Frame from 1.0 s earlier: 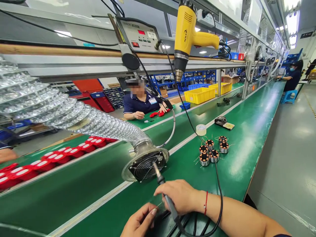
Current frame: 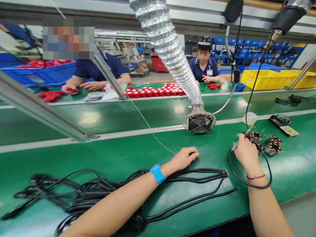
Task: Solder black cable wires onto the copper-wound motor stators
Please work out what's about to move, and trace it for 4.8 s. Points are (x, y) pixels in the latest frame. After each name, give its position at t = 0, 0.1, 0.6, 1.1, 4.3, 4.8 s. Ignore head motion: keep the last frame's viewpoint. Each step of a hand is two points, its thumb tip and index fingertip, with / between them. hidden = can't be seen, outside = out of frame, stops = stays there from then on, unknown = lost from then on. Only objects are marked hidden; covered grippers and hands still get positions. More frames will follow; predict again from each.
soldering iron: (239, 142) (235, 142) (221, 151) (220, 154) hidden hidden
left hand: (199, 154)/(197, 159) (199, 153)/(197, 157) (209, 152)/(208, 156) (207, 155)/(203, 158) unknown
right hand: (238, 142)/(238, 138) (234, 144)/(234, 138) (220, 157)/(213, 145) (214, 160)/(211, 149) unknown

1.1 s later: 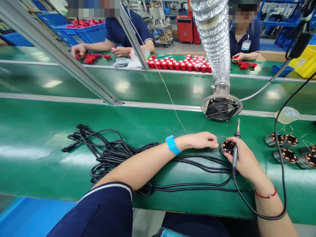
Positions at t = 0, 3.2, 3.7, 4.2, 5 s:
soldering iron: (236, 148) hidden hidden (255, 148) (261, 151)
black power cable: (143, 149) (143, 149) (143, 149) (145, 133) (155, 132)

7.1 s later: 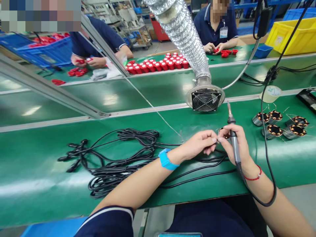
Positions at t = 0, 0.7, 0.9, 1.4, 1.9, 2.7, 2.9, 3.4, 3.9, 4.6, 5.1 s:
soldering iron: (234, 138) (249, 143) (246, 143) (244, 144) (242, 144) (229, 139) (231, 138) (229, 137) (224, 137) (249, 160) (245, 159)
left hand: (220, 138)/(214, 143) (214, 134)/(214, 136) (213, 133)/(213, 135) (213, 132)/(213, 135) (214, 132)/(214, 135) (214, 130)/(214, 133) (213, 132)/(213, 132) (216, 133)/(216, 137) (213, 133)/(212, 135) (214, 137)/(213, 139) (214, 136)/(213, 138)
right hand: (219, 138)/(223, 129) (238, 139)/(236, 137) (237, 141)/(235, 139) (235, 141)/(233, 139) (234, 141)/(233, 139) (219, 138)/(220, 125) (220, 138)/(223, 124) (220, 134)/(221, 123) (220, 133)/(216, 123) (236, 154)/(234, 149) (236, 154)/(233, 150)

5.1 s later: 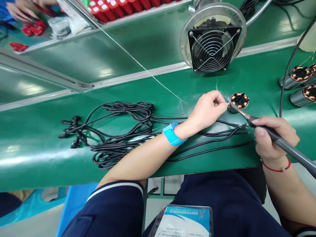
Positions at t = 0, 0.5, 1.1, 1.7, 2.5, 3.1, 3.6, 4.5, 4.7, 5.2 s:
soldering iron: (272, 135) (263, 127) (256, 109) (243, 108) (241, 105) (275, 128) (268, 134) (267, 135) (268, 135) (270, 132)
copper-wound motor stator: (238, 103) (238, 103) (238, 103) (234, 100) (232, 99) (237, 103) stops
black power cable: (136, 111) (136, 109) (133, 109) (150, 101) (145, 101) (134, 111) (137, 110) stops
left hand: (223, 105)/(222, 107) (223, 106)/(223, 107) (226, 105)/(224, 107) (227, 106)/(229, 107) (223, 102)/(222, 108) stops
right hand: (256, 128)/(252, 123) (246, 123)/(253, 107) (239, 107)/(245, 88) (234, 105)/(232, 89) (234, 101)/(229, 86) (257, 123)/(264, 108) (254, 128)/(251, 123) (255, 129)/(253, 123) (256, 129)/(253, 122) (257, 124)/(251, 126)

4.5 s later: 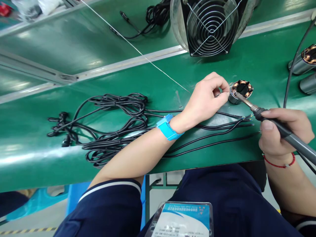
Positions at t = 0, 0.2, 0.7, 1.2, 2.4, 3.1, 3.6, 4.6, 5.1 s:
soldering iron: (277, 126) (278, 127) (280, 123) (280, 126) (248, 99) (253, 95) (250, 99) (248, 98) (255, 95)
copper-wound motor stator: (241, 92) (241, 92) (241, 92) (241, 92) (236, 102) (237, 103) (233, 107) (236, 105) (226, 98)
black power cable: (128, 103) (129, 103) (128, 103) (127, 104) (122, 101) (123, 101) (124, 101) (122, 100) (118, 101)
left hand: (223, 94)/(225, 98) (223, 94)/(225, 98) (222, 94)/(225, 97) (223, 94)/(225, 98) (226, 91)/(220, 96) (220, 96)/(219, 97) (220, 97)/(218, 98) (227, 100)/(220, 105) (209, 78)/(211, 87)
right hand: (263, 120)/(261, 113) (264, 121)/(260, 113) (265, 115)/(257, 117) (270, 118)/(261, 116) (231, 107)/(230, 80) (230, 104)/(238, 77) (232, 93)/(236, 76) (230, 107)/(232, 82) (238, 93)/(240, 75)

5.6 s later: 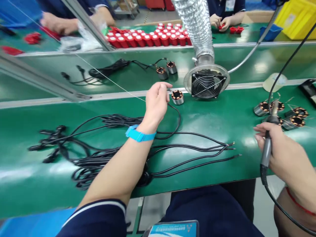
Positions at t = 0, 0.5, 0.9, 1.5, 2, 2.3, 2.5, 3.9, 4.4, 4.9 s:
soldering iron: (269, 140) (268, 128) (235, 133) (226, 131) (229, 128) (236, 126) (252, 128) (225, 131) (225, 132) (226, 136)
copper-wound motor stator: (276, 122) (264, 125) (225, 133) (219, 133) (223, 131) (227, 128) (228, 125) stops
black power cable: (123, 122) (133, 123) (133, 123) (133, 123) (133, 123) (133, 123) (133, 123) (133, 123) (133, 123) hidden
black power cable: (99, 165) (99, 165) (99, 165) (99, 165) (99, 165) (104, 165) (105, 163) (195, 129) (196, 128) (182, 141)
left hand: (185, 96)/(186, 98) (207, 126)/(211, 128) (212, 128)/(208, 132) (216, 126)/(216, 134) (215, 121)/(212, 129) (210, 140)/(211, 140) (213, 136)/(213, 138) unknown
right hand: (256, 137)/(256, 125) (254, 127)/(260, 121) (233, 138)/(223, 124) (213, 140)/(216, 124) (214, 135)/(221, 118) (222, 137)/(227, 115) (235, 130)/(239, 114) (213, 127)/(218, 112) (212, 126)/(217, 113) (217, 127)/(221, 117)

